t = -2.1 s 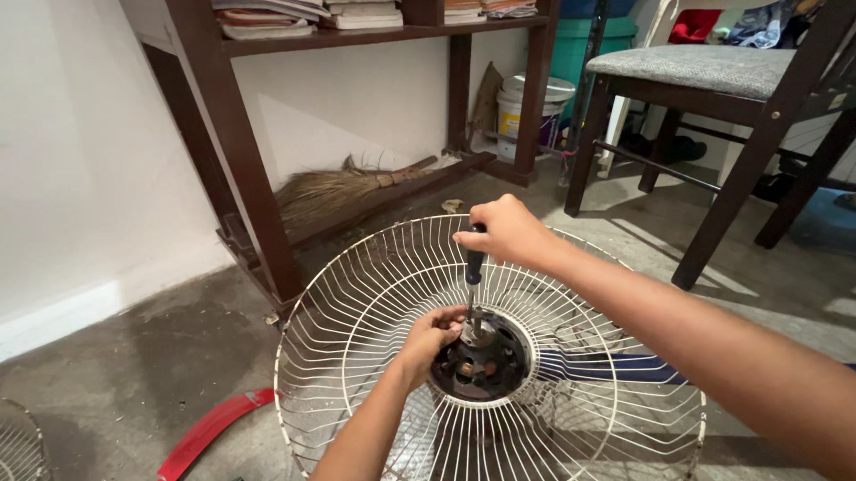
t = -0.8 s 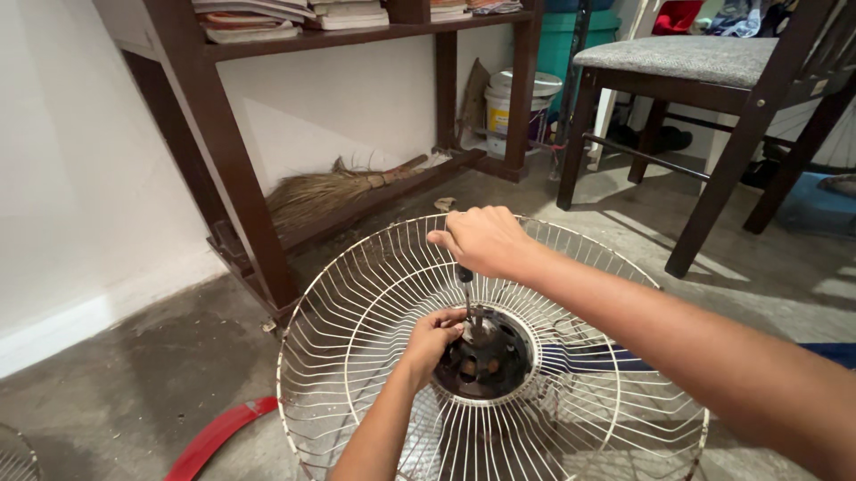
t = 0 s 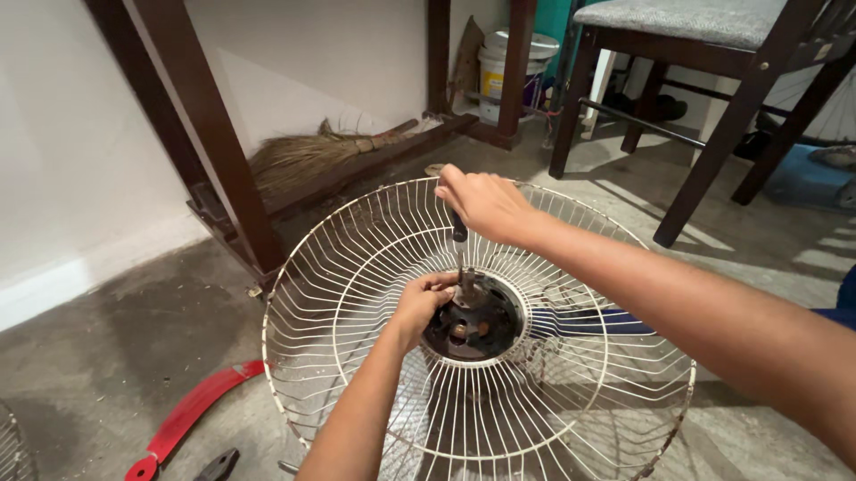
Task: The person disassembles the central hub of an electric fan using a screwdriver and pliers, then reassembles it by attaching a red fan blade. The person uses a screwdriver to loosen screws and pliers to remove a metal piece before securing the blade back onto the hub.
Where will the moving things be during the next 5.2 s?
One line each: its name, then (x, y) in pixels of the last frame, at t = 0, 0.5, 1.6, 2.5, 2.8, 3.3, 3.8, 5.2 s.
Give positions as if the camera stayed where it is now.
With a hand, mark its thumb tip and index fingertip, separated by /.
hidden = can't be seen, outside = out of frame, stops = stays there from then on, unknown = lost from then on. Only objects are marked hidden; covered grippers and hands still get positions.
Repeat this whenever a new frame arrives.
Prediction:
right hand: (441, 191)/(452, 181) (469, 199)/(464, 193) (423, 208)/(464, 203) (427, 203)/(435, 194) (456, 208)/(419, 192) (462, 197)/(499, 198) (464, 203)/(481, 191) (435, 195)/(456, 185)

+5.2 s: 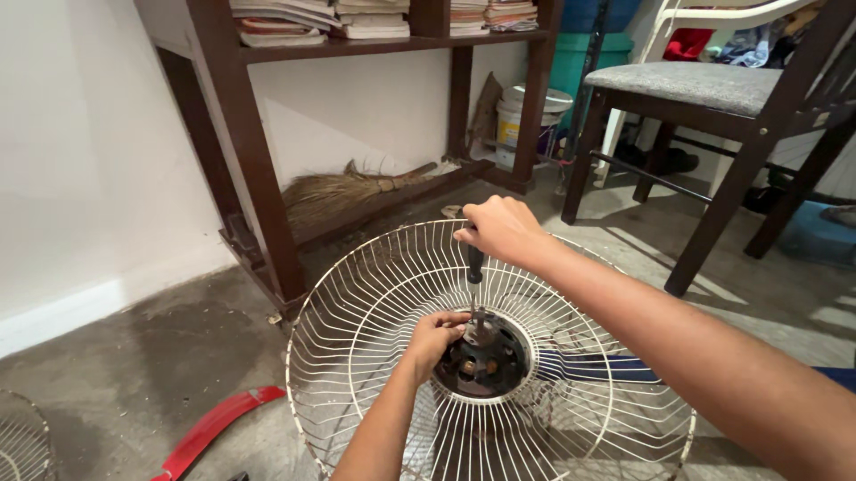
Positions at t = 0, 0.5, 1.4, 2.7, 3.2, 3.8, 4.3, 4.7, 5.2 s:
right hand: (456, 237)/(475, 228) (473, 253)/(470, 234) (480, 256)/(463, 238) (447, 259)/(472, 259) (474, 262)/(472, 257) (475, 278)/(474, 270) (466, 285)/(472, 276) (481, 278)/(473, 266) (468, 274)/(476, 264)

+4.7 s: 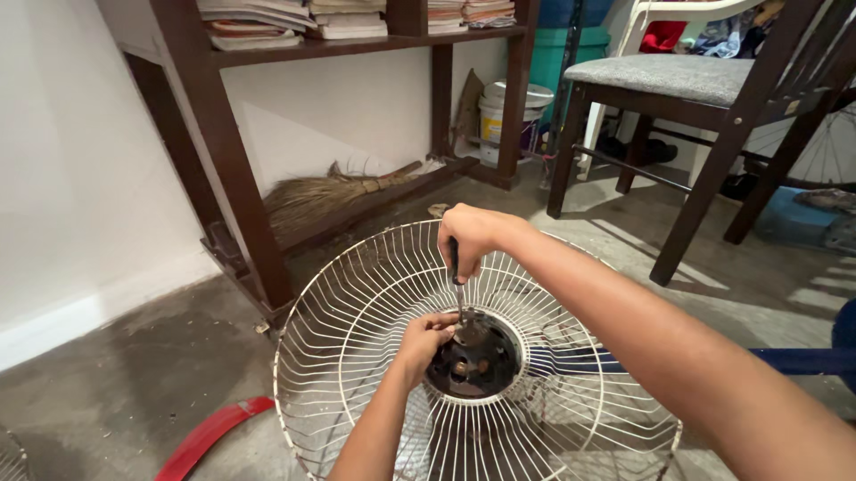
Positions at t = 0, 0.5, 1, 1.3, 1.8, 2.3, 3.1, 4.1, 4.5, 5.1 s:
black-handled screwdriver: (456, 275) (459, 281) (359, 236) (368, 266) (446, 292) (476, 283) (499, 282) (163, 350) (299, 403) (319, 431)
red fan blade: (205, 434) (205, 434) (205, 434) (205, 434) (205, 434) (205, 434) (205, 434) (205, 434) outside (135, 479)
left hand: (451, 333)/(459, 318) (456, 328)/(461, 316) (306, 314)/(305, 298) (297, 326)/(293, 307) (434, 370)/(417, 347) (435, 374)/(424, 343) (462, 344)/(452, 328) (144, 438)/(156, 403) outside outside/(155, 477)
right hand: (466, 278)/(456, 266) (452, 274)/(459, 264) (339, 254)/(346, 238) (329, 252)/(365, 237) (424, 275)/(438, 252) (457, 258)/(473, 245) (491, 263)/(508, 253) (144, 376)/(172, 368) (282, 415)/(293, 419) (236, 448)/(237, 440)

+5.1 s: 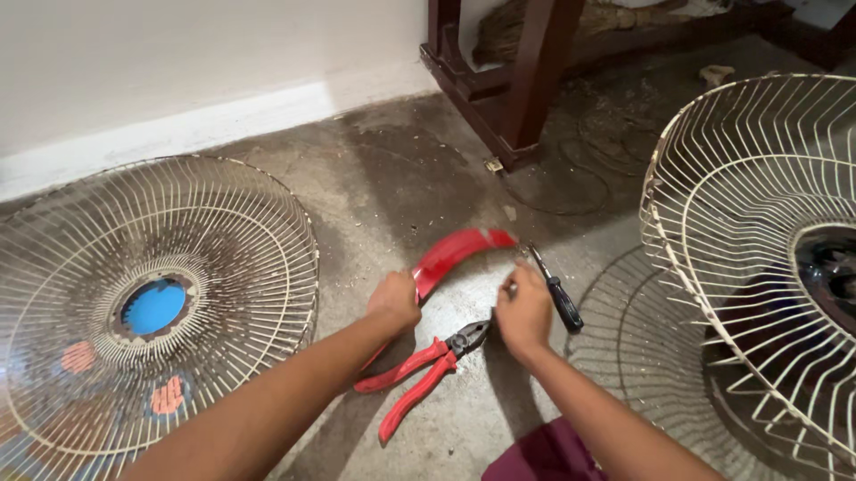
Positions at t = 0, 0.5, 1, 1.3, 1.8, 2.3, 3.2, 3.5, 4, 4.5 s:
red fan blade: (420, 283) (515, 36) outside outside outside outside outside outside outside outside
left hand: (415, 305)/(409, 282) (491, 105)/(489, 35) outside outside outside outside outside outside outside outside
right hand: (505, 290)/(510, 283) (501, 103)/outside outside outside outside outside outside outside outside outside

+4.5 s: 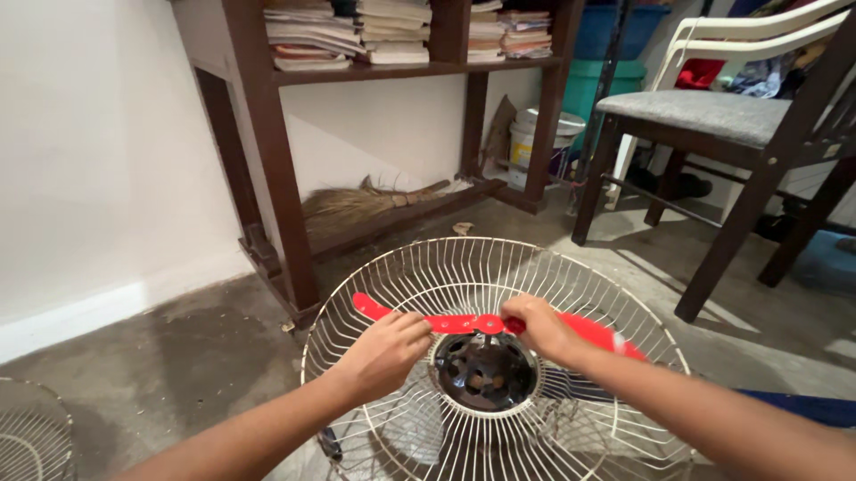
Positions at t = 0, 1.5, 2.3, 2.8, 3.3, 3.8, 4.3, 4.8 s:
red fan blade: (490, 323) (420, 335) (498, 327) (499, 316) stops
left hand: (412, 356)/(426, 342) (126, 431)/(152, 385) (492, 325)/(486, 315) (490, 316)/(494, 307) stops
right hand: (515, 329)/(510, 322) outside (526, 336)/(536, 343) (506, 347)/(511, 341) (509, 339)/(513, 332) stops

